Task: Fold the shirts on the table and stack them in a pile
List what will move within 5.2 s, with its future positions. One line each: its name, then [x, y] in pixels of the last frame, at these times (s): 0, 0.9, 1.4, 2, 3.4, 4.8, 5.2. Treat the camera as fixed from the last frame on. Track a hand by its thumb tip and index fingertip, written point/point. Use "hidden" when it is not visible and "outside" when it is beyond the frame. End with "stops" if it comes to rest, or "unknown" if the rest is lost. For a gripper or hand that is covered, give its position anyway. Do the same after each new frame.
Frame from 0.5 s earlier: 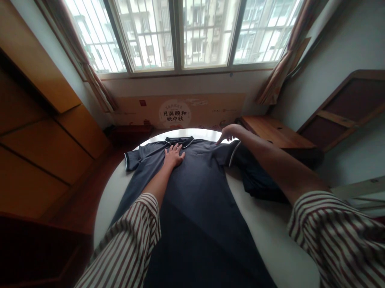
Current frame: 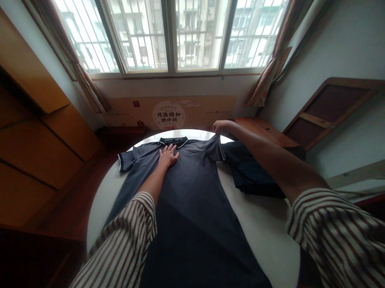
dark gray polo shirt with white trim: [183, 196] [183, 195] [185, 197] [184, 195] [173, 203] stops
right hand: [211, 139]/[213, 137] [202, 142]/[203, 140] [209, 165]/[209, 161] [202, 166]/[203, 164] [196, 194]/[196, 178] outside/[123, 264] outside/[122, 265]

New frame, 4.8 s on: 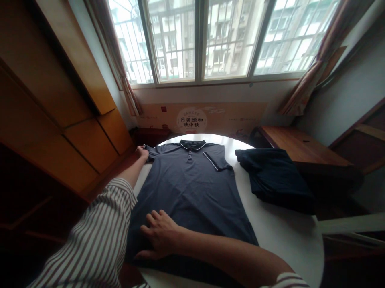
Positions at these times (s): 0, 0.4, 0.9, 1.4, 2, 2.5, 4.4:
dark gray polo shirt with white trim: [189, 194] [188, 194] [188, 194] [190, 191] [188, 192] [190, 190] [196, 188]
right hand: [135, 265]/[145, 232] [133, 266]/[145, 232] [133, 267]/[144, 233] [133, 266]/[144, 234] [133, 264]/[145, 234] [134, 264]/[144, 234] [139, 246]/[147, 239]

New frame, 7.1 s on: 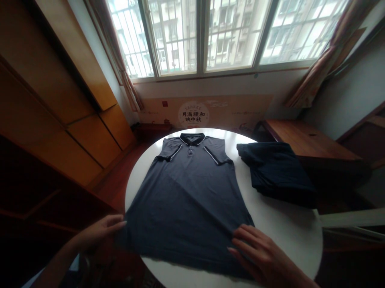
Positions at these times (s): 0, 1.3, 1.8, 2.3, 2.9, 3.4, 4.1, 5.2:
dark gray polo shirt with white trim: [188, 193] [195, 186] [212, 195] [220, 200] [219, 198] [217, 198] [219, 200] [217, 197]
right hand: [236, 250]/[233, 251] [166, 224]/[156, 222] [239, 251]/[232, 246] [268, 264]/[259, 257] [279, 282]/[261, 261] [283, 283]/[258, 263] [208, 177]/[206, 168] [200, 257]/[185, 224]

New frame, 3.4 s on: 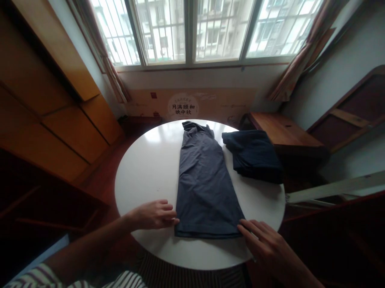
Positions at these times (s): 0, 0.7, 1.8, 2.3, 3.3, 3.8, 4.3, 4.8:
left hand: [173, 221]/[175, 222] [187, 151]/[191, 147] [184, 149]/[188, 145] [181, 138]/[181, 137] [185, 130]/[182, 128] [184, 156]/[177, 151] [180, 160]/[176, 152] [173, 239]/[186, 226]
right hand: [253, 240]/[235, 228] [196, 163]/[194, 156] [187, 228]/[174, 204] [188, 243]/[181, 223] [189, 239]/[191, 235] [220, 174]/[218, 171] [213, 170]/[216, 157] [231, 225]/[224, 216]

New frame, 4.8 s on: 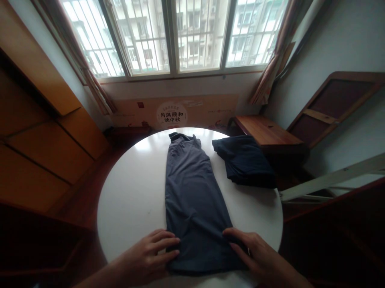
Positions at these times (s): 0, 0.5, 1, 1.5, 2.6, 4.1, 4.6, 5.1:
dark gray polo shirt with white trim: [192, 196] [189, 202] [184, 178] [187, 169] stops
left hand: [169, 276]/[183, 256] [152, 255]/[164, 252] [156, 143]/[159, 143] [169, 139]/[171, 140] unknown
right hand: [233, 245]/[224, 234] [247, 277]/[226, 270] [207, 155]/[200, 156] [202, 144]/[203, 143] [183, 170]/[183, 160] [207, 175]/[207, 179] [201, 164]/[203, 165] [204, 161]/[204, 163]

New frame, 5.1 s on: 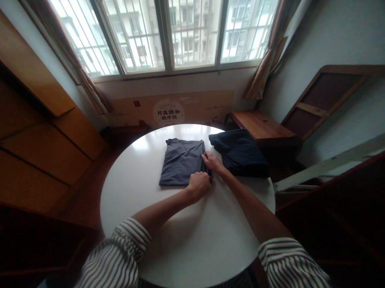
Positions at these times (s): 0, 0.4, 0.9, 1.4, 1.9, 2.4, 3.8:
left hand: [209, 178]/[206, 181] [213, 178]/[207, 180] [214, 181]/[208, 182] [218, 184]/[212, 183] [189, 190]/[182, 187] [182, 191]/[182, 193] [219, 180]/[214, 183]
right hand: [202, 155]/[202, 158] [206, 155]/[204, 158] [198, 146]/[203, 145] [194, 143]/[195, 138] [168, 149]/[174, 146] [169, 150]/[170, 147] [196, 145]/[198, 142]

